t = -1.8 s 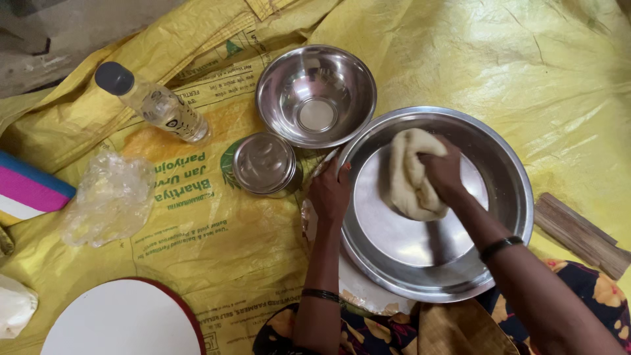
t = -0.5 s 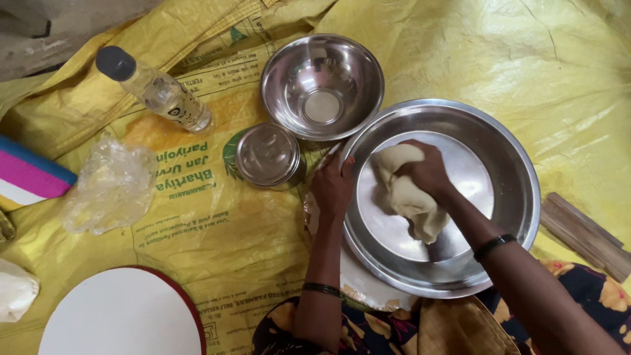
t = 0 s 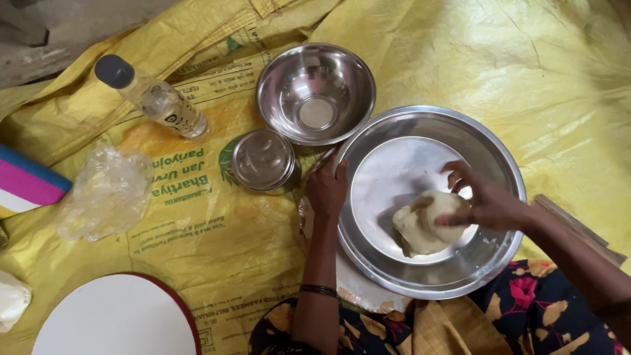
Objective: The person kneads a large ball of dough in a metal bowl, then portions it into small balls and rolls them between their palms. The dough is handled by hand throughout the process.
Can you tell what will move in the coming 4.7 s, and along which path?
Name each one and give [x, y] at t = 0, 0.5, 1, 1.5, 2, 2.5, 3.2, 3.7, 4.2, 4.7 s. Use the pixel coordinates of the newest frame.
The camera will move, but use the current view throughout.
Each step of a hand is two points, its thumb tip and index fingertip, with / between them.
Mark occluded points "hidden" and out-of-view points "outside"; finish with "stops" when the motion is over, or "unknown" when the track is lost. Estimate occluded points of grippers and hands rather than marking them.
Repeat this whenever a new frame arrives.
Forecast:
ball of pale dough: [429, 223] [402, 234] [390, 191] [406, 206] [390, 214] [384, 182] [389, 218] [383, 200] [411, 187] [407, 233]
right hand: [439, 224]/[437, 174] [409, 261]/[376, 241] [373, 180]/[377, 160] [430, 202]/[429, 190] [381, 241]/[352, 202] [382, 169]/[383, 144] [397, 267]/[362, 213] [353, 204]/[352, 178] [424, 179]/[412, 158] [420, 259]/[376, 244]

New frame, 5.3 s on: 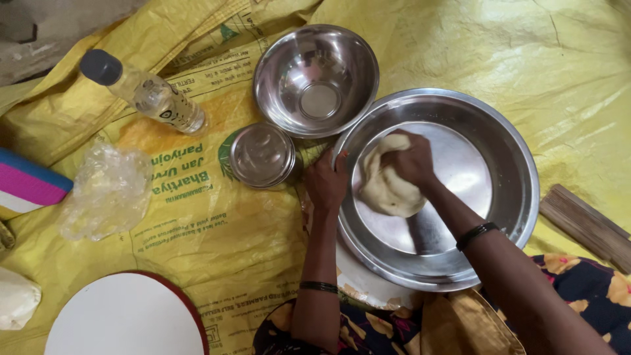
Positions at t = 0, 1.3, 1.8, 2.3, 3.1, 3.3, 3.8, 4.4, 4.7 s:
ball of pale dough: [391, 177] [386, 195] [428, 199] [409, 218] [395, 187] [401, 196] [415, 227] [407, 211] [402, 201]
right hand: [387, 152]/[383, 145] [377, 187]/[368, 166] [434, 179]/[441, 171] [381, 245]/[369, 209] [359, 174]/[365, 169] [367, 185]/[372, 174] [407, 230]/[410, 208] [376, 242]/[363, 210] [365, 217]/[366, 193]

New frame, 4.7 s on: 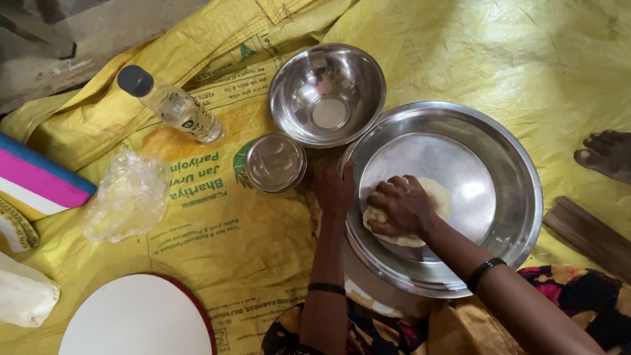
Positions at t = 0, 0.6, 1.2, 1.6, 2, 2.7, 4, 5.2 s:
ball of pale dough: [407, 211] [403, 203] [407, 206] [433, 221] [428, 227] [414, 213] [412, 202] [423, 209]
right hand: [372, 225]/[372, 202] [366, 201]/[369, 185] [374, 202]/[378, 185] [430, 222]/[452, 212] [406, 266]/[393, 233] [387, 237]/[379, 208] [378, 198]/[384, 183] [389, 240]/[373, 198]

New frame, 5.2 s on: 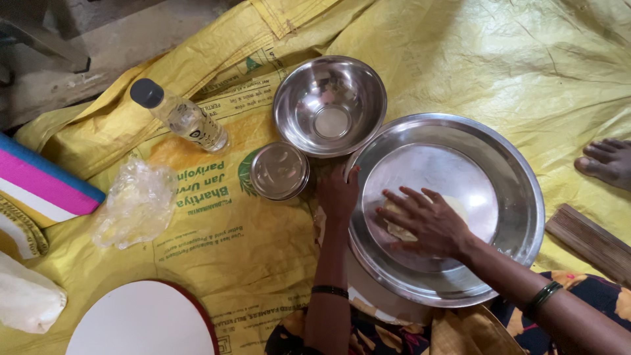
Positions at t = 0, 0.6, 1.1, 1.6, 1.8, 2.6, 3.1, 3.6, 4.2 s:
ball of pale dough: [422, 217] [420, 208] [460, 214] [433, 222] [423, 210] [418, 233] [410, 202] [461, 211] [418, 216]
right hand: [389, 247]/[373, 206] [377, 206]/[381, 186] [477, 164]/[474, 158] [402, 249]/[382, 227] [383, 219]/[381, 204] [403, 265]/[388, 227] [373, 201]/[376, 187] [482, 176]/[484, 177] [380, 231]/[374, 208]

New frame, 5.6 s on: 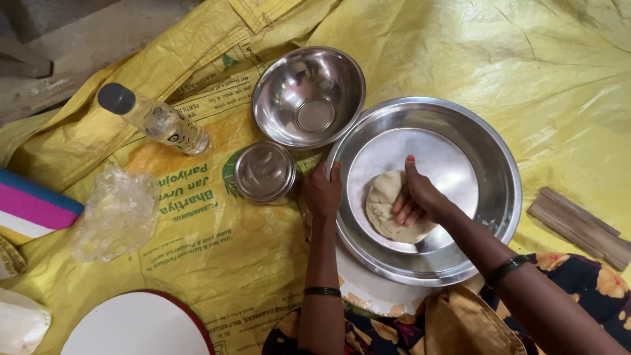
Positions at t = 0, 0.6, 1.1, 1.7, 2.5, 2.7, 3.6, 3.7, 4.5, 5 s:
ball of pale dough: [400, 206] [404, 206] [395, 203] [400, 202] [426, 185] [446, 165] [368, 119] [362, 122] [377, 139] [397, 149]
small steel mixing bowl: [309, 99] [309, 99] [309, 99] [309, 99] [304, 82] [311, 82] [365, 123] [366, 123] [383, 142] [396, 150]
left hand: [338, 162]/[331, 162] [338, 161]/[331, 161] [339, 160]/[331, 163] [338, 165]/[327, 167] [311, 127]/[307, 127] [324, 140]/[322, 137] [350, 192]/[344, 178] [352, 192]/[348, 180] [359, 200]/[355, 182] [364, 196]/[363, 185]
right hand: [411, 158]/[399, 210] [367, 166]/[373, 221] [371, 226]/[377, 182] [387, 219]/[386, 181] [427, 182]/[420, 158] [464, 153]/[446, 144] [351, 129]/[369, 85] [345, 138]/[355, 94] [378, 164]/[371, 128] [414, 145]/[412, 124]

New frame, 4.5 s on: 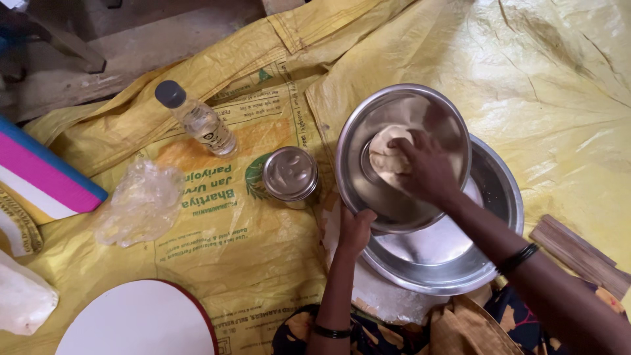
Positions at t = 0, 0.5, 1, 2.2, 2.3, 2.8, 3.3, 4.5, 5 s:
ball of pale dough: [397, 156] [414, 168] [399, 189] [413, 189] [413, 186] [425, 203] [423, 201] [418, 198] [422, 177]
small steel mixing bowl: [403, 159] [413, 167] [409, 161] [428, 178] [427, 177] [431, 181] [440, 183] stops
left hand: [373, 212]/[370, 195] [378, 209]/[376, 200] [371, 212]/[373, 200] [385, 221]/[383, 205] [384, 219]/[381, 202] [386, 218]/[382, 203] [393, 218]/[398, 204] [390, 218]/[391, 204] [385, 216]/[384, 198]
right hand: [395, 178]/[393, 145] [430, 164]/[429, 147] [439, 198]/[438, 190] [391, 182]/[393, 166] [393, 169]/[397, 157] [426, 187]/[435, 173] [406, 227]/[388, 196] [404, 227]/[381, 198] [409, 166]/[415, 140]

